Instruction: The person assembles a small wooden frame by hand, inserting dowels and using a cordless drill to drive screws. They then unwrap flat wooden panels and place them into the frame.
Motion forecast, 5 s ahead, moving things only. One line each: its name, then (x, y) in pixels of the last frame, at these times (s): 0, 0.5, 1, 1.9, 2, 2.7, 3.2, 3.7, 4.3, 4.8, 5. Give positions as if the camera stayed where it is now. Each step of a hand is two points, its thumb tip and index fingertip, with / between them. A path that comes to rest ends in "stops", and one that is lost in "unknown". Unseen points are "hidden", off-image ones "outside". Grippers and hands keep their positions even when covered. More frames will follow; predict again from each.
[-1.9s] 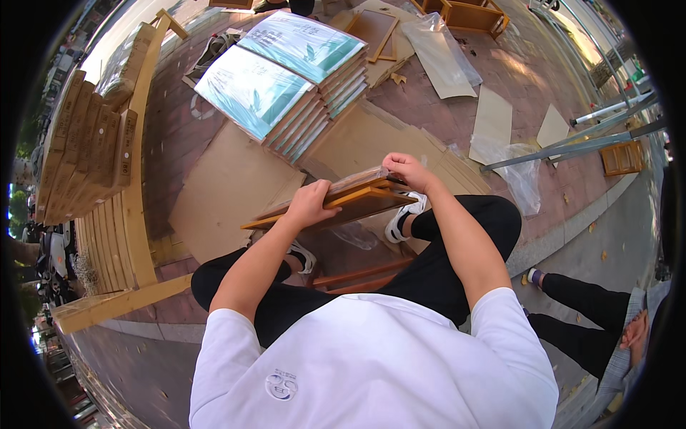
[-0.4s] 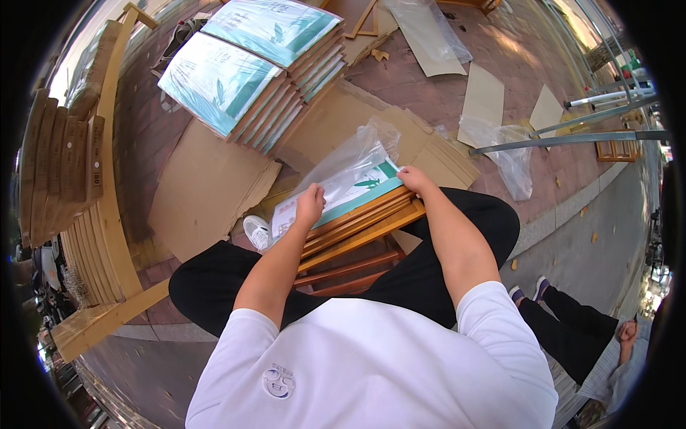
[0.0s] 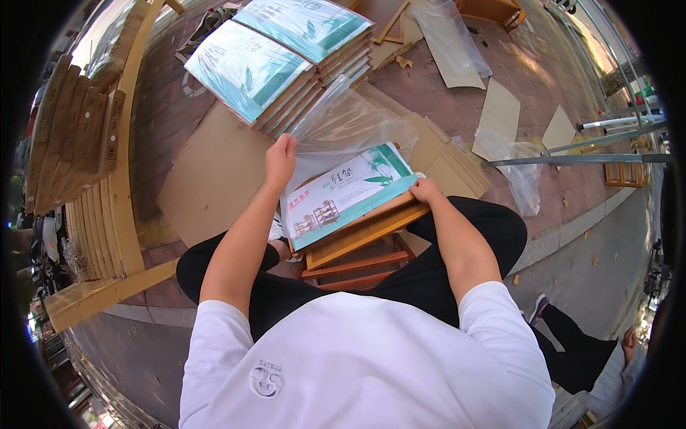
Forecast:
printed white and teal cardboard sheet: (348, 193) (345, 181) (344, 182) (511, 71) (518, 75) (455, 110) stops
pair of wooden side frames: (359, 218) (353, 211) (352, 211) (345, 182) (347, 184) (341, 190) (342, 186) (336, 175) (341, 189) (335, 188) (342, 187)
stack of wooden shelf panels: (367, 232) (362, 232) (362, 232) (366, 224) (369, 223) (360, 233) (363, 234) (360, 226) (360, 221) (320, 188) (320, 188)
small clear screw bag: hidden hidden hidden (303, 188) (303, 188) (303, 188) (308, 188) (367, 182) (466, 191) stops
left hand: (296, 139)/(294, 141) (290, 154)/(286, 144) (282, 207)/(278, 214) (304, 219)/(302, 217) (305, 222)/(301, 220) (298, 221)/(290, 229) (307, 199)/(302, 193) (361, 183)/(363, 183) (290, 216)/(276, 217) (296, 217)/(281, 221) (298, 214)/(291, 220)
right hand: (410, 188)/(414, 184) (382, 209)/(376, 197) (390, 169)/(401, 158) (556, 101)/(555, 87) (544, 107)/(542, 90) (386, 169)/(400, 161) (393, 178)/(400, 163) (363, 191)/(360, 180) (408, 168)/(418, 158) (385, 174)/(388, 172) (397, 176)/(398, 178)

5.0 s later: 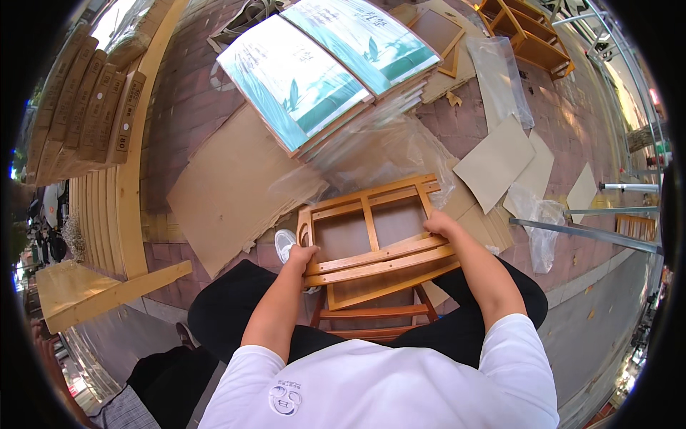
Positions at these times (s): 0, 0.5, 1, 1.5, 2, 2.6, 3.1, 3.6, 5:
pair of wooden side frames: (370, 225) (265, 224) (166, 222) (246, 115) (243, 103) stops
stack of wooden shelf panels: (381, 280) (381, 280) (367, 230) (372, 224) (374, 231) (368, 223) (387, 248) (401, 236) (174, 271)
left hand: (320, 246)/(310, 248) (182, 277)/(179, 262) (108, 230)/(108, 213) (236, 77)/(233, 79) (210, 84)/(194, 89) (308, 236)/(304, 245) (325, 269)/(318, 273) (317, 262)/(321, 263) (146, 297)/(136, 286)
right hand: (428, 225)/(428, 226) (370, 237)/(369, 222) (429, 226)/(431, 218) (445, 228)/(451, 221) (432, 224)/(443, 219) (421, 209)/(431, 207) (446, 236)/(451, 240) (494, 222)/(495, 220) (432, 282)/(428, 268)

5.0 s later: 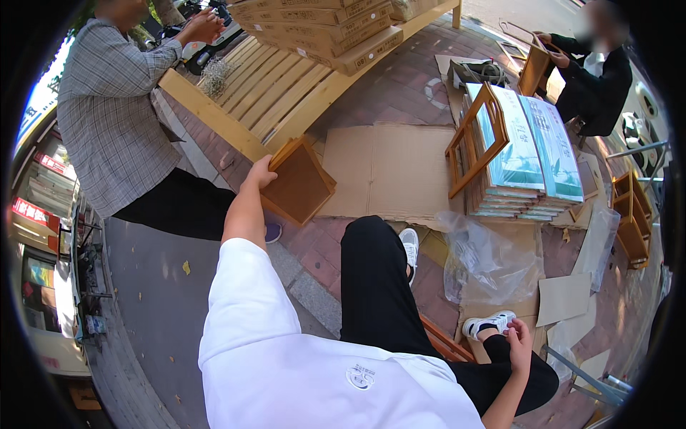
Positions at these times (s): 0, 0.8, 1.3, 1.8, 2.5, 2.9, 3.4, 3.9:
large clear plastic wrapper: (482, 260) (482, 260) (482, 260) (485, 281) (494, 293) (614, 285) (626, 319) (626, 319)
stack of wooden shelf panels: (297, 182) (287, 187) (296, 163) stops
small clear screw bag: (523, 357) (523, 357) (523, 357) (516, 360) (522, 354) (534, 360) (587, 353) (597, 377)
thin metal blade: hidden (577, 344) (528, 354) (499, 357) stops
left hand: (273, 172)/(271, 157) (285, 156)/(279, 140) (463, 253)/(475, 230) (472, 261)/(486, 243) (490, 269)/(494, 262) (611, 273)/(617, 263) (574, 351)/(570, 352) (577, 376)/(579, 368)
right hand: (510, 329)/(512, 319) (576, 358)/(580, 350) (502, 360)/(502, 360) (504, 363)/(510, 360) (509, 352)/(507, 351) (522, 358)/(519, 357) (571, 353)/(568, 352) (584, 376)/(582, 376)

